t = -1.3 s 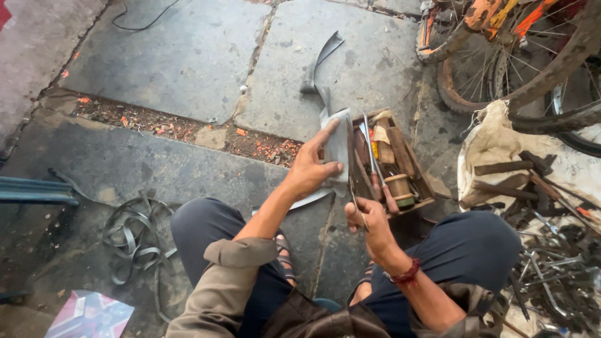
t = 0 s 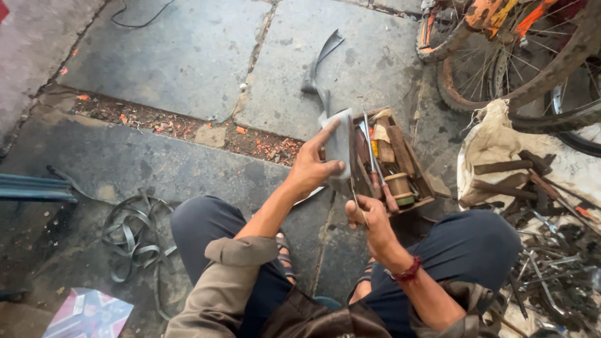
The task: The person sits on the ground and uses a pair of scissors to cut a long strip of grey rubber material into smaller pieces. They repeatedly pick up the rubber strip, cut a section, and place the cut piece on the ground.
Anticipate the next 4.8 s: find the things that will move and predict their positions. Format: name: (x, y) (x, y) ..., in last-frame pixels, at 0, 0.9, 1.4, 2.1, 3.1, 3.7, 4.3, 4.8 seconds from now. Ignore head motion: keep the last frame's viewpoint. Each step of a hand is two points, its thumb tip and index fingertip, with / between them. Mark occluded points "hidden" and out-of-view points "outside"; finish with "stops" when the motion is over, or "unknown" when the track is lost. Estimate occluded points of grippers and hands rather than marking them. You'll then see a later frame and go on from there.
long grey rubber strip: (338, 143) (326, 136) (340, 143) (333, 152) (337, 141) (327, 136) (341, 143) (339, 142)
left hand: (341, 169)/(339, 122) (330, 154)/(324, 114) (340, 169)/(338, 121) (334, 144)/(331, 120) (340, 165)/(335, 117) (331, 152)/(323, 113) (339, 169)/(337, 121) (339, 164)/(334, 124)
right hand: (349, 203)/(349, 217) (339, 211)/(345, 222) (350, 203)/(352, 218) (339, 209)/(346, 219) (346, 204)/(351, 218) (340, 209)/(348, 221) (351, 201)/(353, 216) (343, 207)/(351, 219)

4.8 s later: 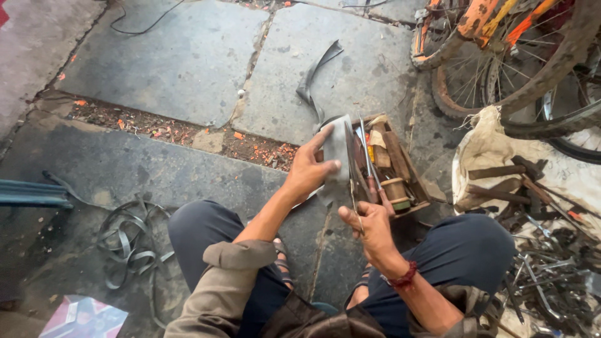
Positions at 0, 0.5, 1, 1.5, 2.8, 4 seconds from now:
long grey rubber strip: (337, 146) (335, 144) (338, 147) (334, 146) (332, 153) (326, 168)

